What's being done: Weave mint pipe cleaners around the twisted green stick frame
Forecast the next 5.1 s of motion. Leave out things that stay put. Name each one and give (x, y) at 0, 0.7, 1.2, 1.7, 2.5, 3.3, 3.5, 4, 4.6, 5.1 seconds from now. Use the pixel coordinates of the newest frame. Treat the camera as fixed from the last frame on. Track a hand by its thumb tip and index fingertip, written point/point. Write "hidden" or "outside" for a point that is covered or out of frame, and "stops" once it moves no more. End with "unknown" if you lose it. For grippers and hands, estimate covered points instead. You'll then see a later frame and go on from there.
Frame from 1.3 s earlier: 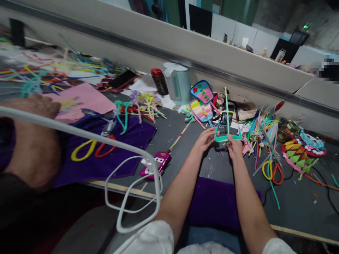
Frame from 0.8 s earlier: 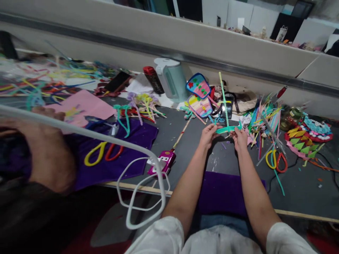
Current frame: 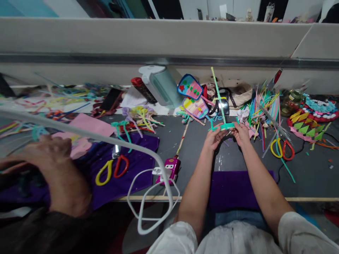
right hand: (232, 122)/(233, 123) (227, 124)/(230, 126) (226, 125)/(228, 126) (227, 125)/(230, 125) (229, 124)/(231, 124) (227, 122)/(229, 125) (226, 124)/(228, 125) (231, 121)/(232, 121) stops

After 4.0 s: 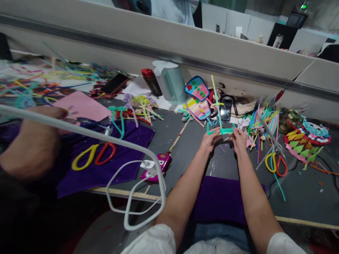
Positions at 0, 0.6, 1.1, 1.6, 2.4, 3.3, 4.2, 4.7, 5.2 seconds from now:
green stick frame with mint weave: (221, 128) (221, 129) (221, 128) (220, 129) (219, 128) (222, 127) (222, 128) (226, 132) (228, 139)
left hand: (221, 131)/(219, 128) (220, 130)/(219, 128) (220, 130)/(219, 128) (222, 131)/(222, 132) (219, 128)/(217, 132) (220, 129)/(219, 130) (210, 126)/(217, 122) (217, 128)/(219, 122) (219, 131)/(222, 125)
right hand: (231, 129)/(232, 129) (231, 130)/(233, 130) (230, 130)/(233, 130) (227, 131)/(230, 130) (227, 130)/(228, 132) (234, 127)/(232, 129) (238, 127)/(236, 128) (239, 128)/(237, 129) (241, 127)/(240, 130)

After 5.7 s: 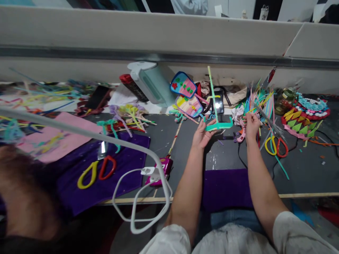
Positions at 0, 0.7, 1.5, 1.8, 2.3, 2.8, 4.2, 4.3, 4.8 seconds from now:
mint pipe cleaner: hidden hidden hidden (253, 112) (238, 117) (191, 123) (244, 111) (243, 111) (240, 115)
left hand: (207, 121)/(208, 115) (204, 121)/(205, 113) (209, 123)/(210, 115) (209, 122)/(210, 115) (210, 122)/(209, 114) (208, 121)/(209, 114) (209, 122)/(206, 112) (209, 122)/(207, 113) (215, 126)/(212, 113)
right hand: (247, 113)/(245, 116) (254, 118)/(253, 119) (253, 116)/(252, 114) (254, 115)/(251, 116) (222, 124)/(219, 124) (211, 129)/(209, 129) (260, 109)/(256, 112) (257, 108)/(253, 113) (254, 107)/(252, 113)

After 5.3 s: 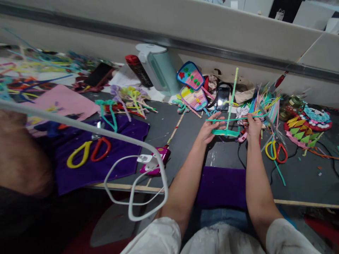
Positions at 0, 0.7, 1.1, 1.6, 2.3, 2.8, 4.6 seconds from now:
green stick frame with mint weave: (227, 130) (226, 124) (227, 123) (223, 120) (222, 119) (219, 119) (225, 122)
mint pipe cleaner: (236, 119) (225, 119) (223, 119) (222, 119) (223, 119) (222, 119) (223, 124)
left hand: (221, 124)/(219, 112) (221, 123)/(218, 111) (228, 127)/(225, 116) (224, 123)/(220, 116) (222, 122)/(218, 116) (220, 122)/(215, 114) (226, 125)/(222, 126)
right hand: (248, 112)/(248, 115) (233, 115)/(234, 118) (235, 114)/(234, 118) (237, 115)/(233, 118) (239, 114)/(237, 118) (240, 113)/(239, 119) (224, 122)/(218, 121)

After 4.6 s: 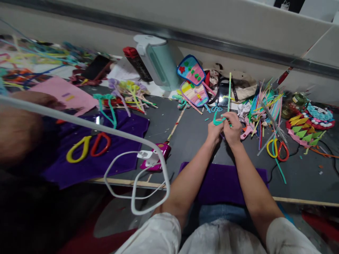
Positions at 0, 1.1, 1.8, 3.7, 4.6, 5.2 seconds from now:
green stick frame with mint weave: (227, 119) (225, 122) (227, 118) (216, 117) (209, 119) (217, 117)
mint pipe cleaner: (225, 121) (224, 124) hidden (211, 117) (205, 118) (213, 117)
right hand: (225, 119)/(220, 118) (232, 113)/(230, 113) (233, 111)/(231, 112) (225, 118)/(223, 119) (214, 123)/(210, 123) (227, 116)/(227, 116)

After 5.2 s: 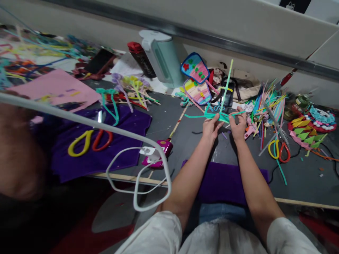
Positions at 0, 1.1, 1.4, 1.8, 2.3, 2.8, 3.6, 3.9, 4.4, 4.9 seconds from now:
green stick frame with mint weave: (220, 116) (221, 117) (220, 117) (222, 118) (226, 117) (230, 115) (228, 115) (228, 115) (227, 115) (223, 117)
mint pipe cleaner: (216, 116) (216, 120) (216, 119) (219, 121) (222, 120) (228, 116) (226, 116) (224, 116) (223, 117) (221, 120)
left hand: (220, 113)/(217, 116) (221, 114)/(218, 117) (219, 115)/(218, 116) (223, 116)/(218, 117) (225, 116)/(220, 117) (223, 115)/(215, 112) (218, 113)/(215, 116) (219, 112)/(214, 115) (217, 112)/(210, 113) (224, 117)/(221, 118)
right hand: (231, 116)/(230, 116) (222, 119)/(219, 121) (226, 116)/(224, 120) (229, 116)/(229, 119) (234, 115)/(235, 117) (239, 113)/(239, 115) (237, 113)/(238, 116) (236, 114)/(237, 117) (236, 115)/(240, 117) (233, 115)/(236, 117)

